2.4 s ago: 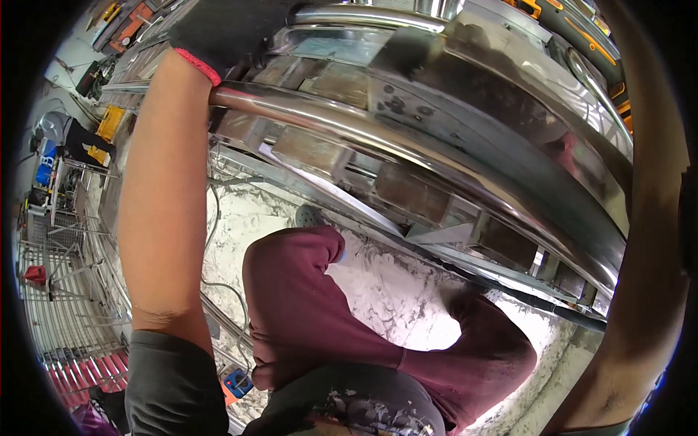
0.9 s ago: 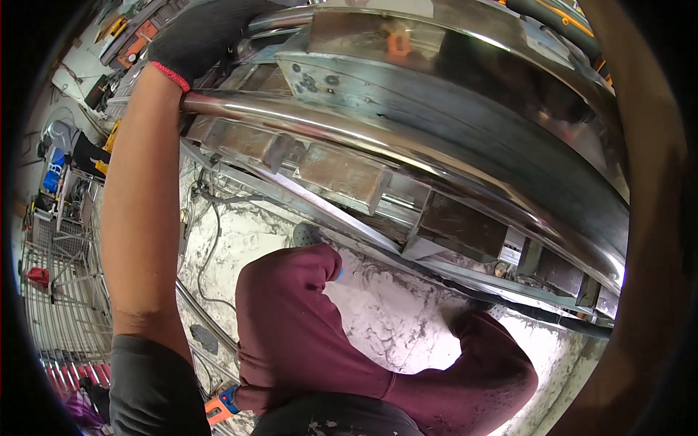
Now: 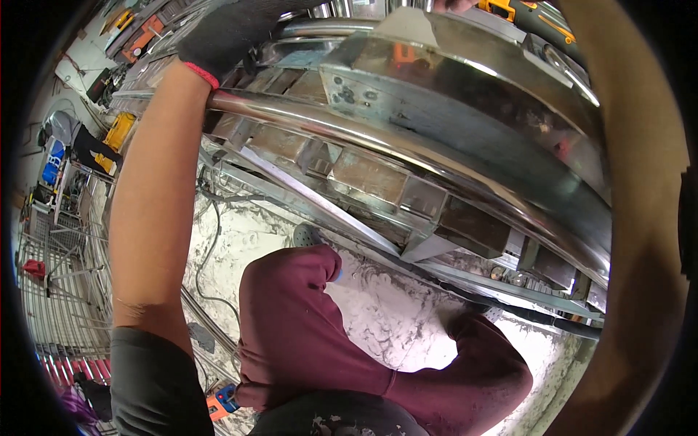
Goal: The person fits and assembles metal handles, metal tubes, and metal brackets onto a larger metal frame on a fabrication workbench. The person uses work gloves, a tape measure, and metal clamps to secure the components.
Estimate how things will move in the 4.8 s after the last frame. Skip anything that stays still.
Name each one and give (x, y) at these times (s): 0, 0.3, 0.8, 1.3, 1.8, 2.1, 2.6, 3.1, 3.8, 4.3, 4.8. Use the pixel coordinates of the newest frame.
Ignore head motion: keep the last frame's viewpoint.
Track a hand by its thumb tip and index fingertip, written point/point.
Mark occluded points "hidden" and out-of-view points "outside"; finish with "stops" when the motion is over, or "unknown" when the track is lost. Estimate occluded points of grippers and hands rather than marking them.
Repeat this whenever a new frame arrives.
short steel tube: hidden (326, 7) (323, 6) (333, 8) hidden hidden hidden hidden hidden hidden outside
short steel tube: hidden (439, 1) outside (410, 1) (417, 4) (419, 8) (423, 3) (429, 1) (431, 7) (429, 7) (440, 8)
left hand: outside (345, 1)/(354, 1) (351, 1)/(335, 6) outside outside outside outside outside outside outside outside
right hand: outside outside outside outside (422, 2)/(421, 0) (424, 2)/(426, 0) (403, 2)/(390, 4) outside (428, 1)/outside outside (459, 10)/(448, 7)

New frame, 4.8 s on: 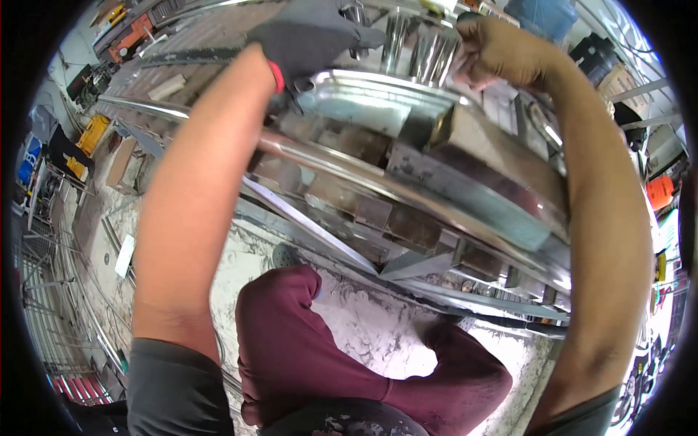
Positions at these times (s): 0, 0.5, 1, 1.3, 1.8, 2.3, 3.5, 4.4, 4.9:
curved steel tube handle: (393, 86) (393, 86) (393, 86) (393, 86) (357, 109) outside (617, 200) (576, 188) (573, 185)
short steel tube: (356, 27) outside outside outside (153, 46) (345, 133) (470, 188) (475, 203) (472, 212)
short steel tube: (443, 60) (429, 2) outside (448, 33) (492, 36) (559, 51) (597, 236) (574, 232) (576, 240)
left hand: (378, 36)/(364, 15) outside outside outside (123, 28)/outside (307, 163)/(348, 87) (472, 218)/(455, 188) (456, 218)/(502, 216) (478, 208)/(493, 200)
right hand: (460, 65)/(450, 59) (404, 41)/(388, 36) outside (463, 71)/(447, 29) (367, 90)/(367, 91) (599, 57)/(565, 4) (619, 223)/(623, 202) (598, 223)/(589, 188) (600, 221)/(600, 197)

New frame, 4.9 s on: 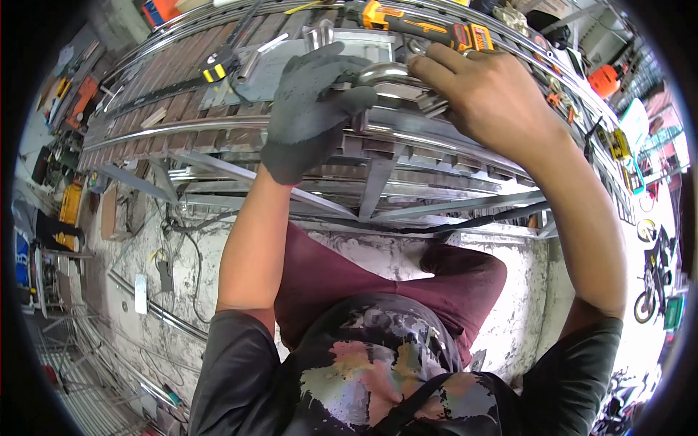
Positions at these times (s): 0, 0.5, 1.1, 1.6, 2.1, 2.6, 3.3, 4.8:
curved steel tube handle: (409, 74) (447, 88) (439, 85) (439, 79) (445, 82) (447, 82) (447, 80) (442, 81)
short steel tube: (434, 105) (573, 136) (501, 149) (503, 142) (500, 136) (496, 143) stops
left hand: (362, 112)/(368, 104) (366, 90)/(368, 87) (344, 83)/(340, 66) (347, 85)/(340, 72) (351, 85)/(342, 73) (349, 86)/(340, 68) (349, 85)/(341, 65) (358, 97)/(349, 78)
right hand: (449, 87)/(438, 73) (557, 142)/(561, 132) (491, 149)/(501, 140) (491, 136)/(509, 154) (482, 128)/(510, 148) (512, 141)/(521, 116) (503, 135)/(511, 120) (505, 136)/(514, 107)

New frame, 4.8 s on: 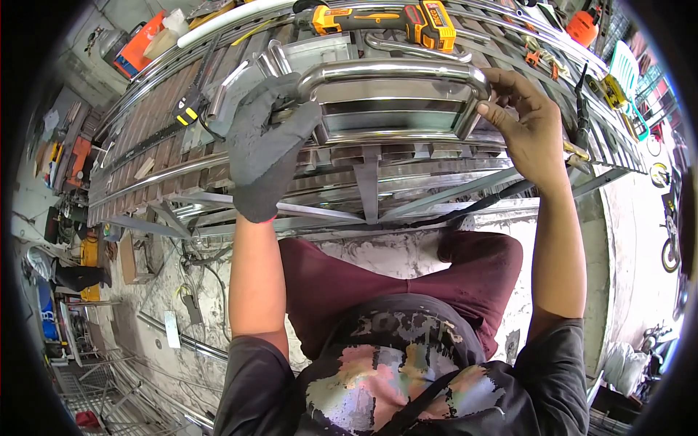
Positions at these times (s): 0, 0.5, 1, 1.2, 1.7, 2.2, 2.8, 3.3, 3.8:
short steel tube: (318, 129) (319, 128) (317, 128) (315, 127) (312, 128) (314, 129) (315, 129) (309, 117) (308, 119)
left hand: (314, 110)/(302, 93) (315, 106)/(307, 91) (310, 110)/(302, 97) (304, 108)/(296, 94) (304, 107)/(291, 96) (304, 109)/(295, 94) (308, 116)/(296, 93) (316, 136)/(297, 83) (315, 132)/(289, 75)
right hand: (480, 109)/(483, 76) (480, 109)/(483, 78) (471, 110)/(485, 78) (468, 107)/(482, 79) (482, 109)/(478, 67) (467, 128)/(476, 73) (462, 131)/(475, 80) stops

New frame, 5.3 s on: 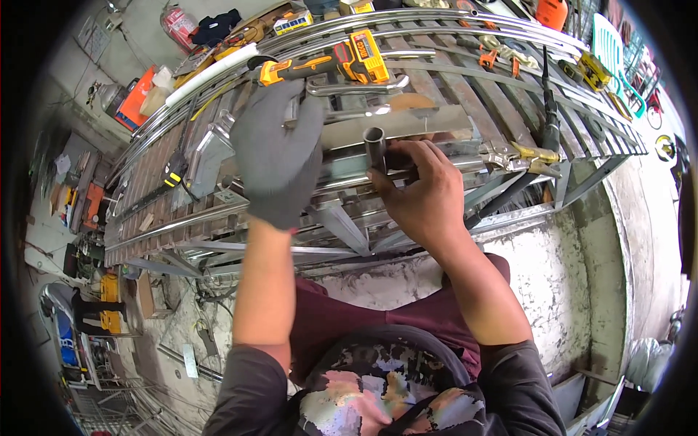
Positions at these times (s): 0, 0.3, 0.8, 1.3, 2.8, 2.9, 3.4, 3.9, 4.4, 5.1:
curved steel tube handle: (292, 112) (342, 103) (305, 109) (313, 103) hidden (366, 89) (331, 86) (344, 76) (365, 75) (361, 105)
short steel tube: (238, 191) (238, 191) (238, 191) (219, 183) (234, 152) (234, 152) (234, 152) (234, 152) (234, 152) hidden
short steel tube: (376, 150) (379, 149) (410, 150) (224, 200) hidden hidden hidden (377, 60) (461, 75) (403, 146)
left hand: (317, 107)/(315, 104) (340, 105)/(335, 108) (366, 109)/(364, 107) (368, 108)/(362, 108) (355, 73)/(349, 62) (342, 67)/(330, 52) (293, 75)/(284, 52) (332, 72)/(329, 47) (372, 103)/(374, 73) (349, 130)/(374, 112)
right hand: (378, 175)/(396, 152) (383, 172)/(397, 150) (396, 165)/(402, 145) (238, 183)/(233, 177) (232, 116)/(234, 106) (273, 57)/(280, 42) (389, 90)/(383, 79) (393, 79)/(386, 66) (443, 76)/(434, 90) (409, 156)/(403, 117)

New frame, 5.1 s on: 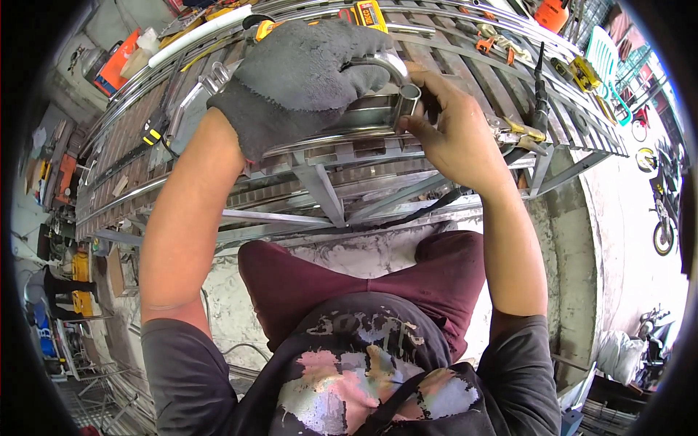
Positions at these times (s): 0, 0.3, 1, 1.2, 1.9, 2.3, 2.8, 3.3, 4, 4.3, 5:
curved steel tube handle: (376, 61) (384, 72) (384, 72) (384, 72) (391, 70) (392, 73) (392, 71) (392, 70) (395, 71) (389, 74) (409, 95)
short steel tube: (406, 108) (401, 112) (397, 110) (397, 106) (396, 115) (399, 115) (403, 114) (403, 112) (402, 106) (390, 110) (435, 144)
left hand: (361, 82)/(388, 70) (366, 87)/(396, 75) (374, 95)/(392, 79) (377, 88)/(388, 69) (384, 88)/(398, 72) (392, 88)/(394, 68) (386, 96)/(396, 73) (383, 95)/(390, 82) (389, 88)/(406, 71) (391, 97)/(403, 85) (378, 124)/(382, 103)
right hand: (411, 118)/(409, 81) (406, 115)/(403, 74) (397, 104)/(402, 81) (399, 109)/(408, 100) (396, 101)/(402, 74) (400, 103)/(400, 83) (403, 104)/(404, 83) (406, 105)/(405, 86) (407, 125)/(432, 106) (391, 131)/(406, 121) (418, 135)/(434, 116)

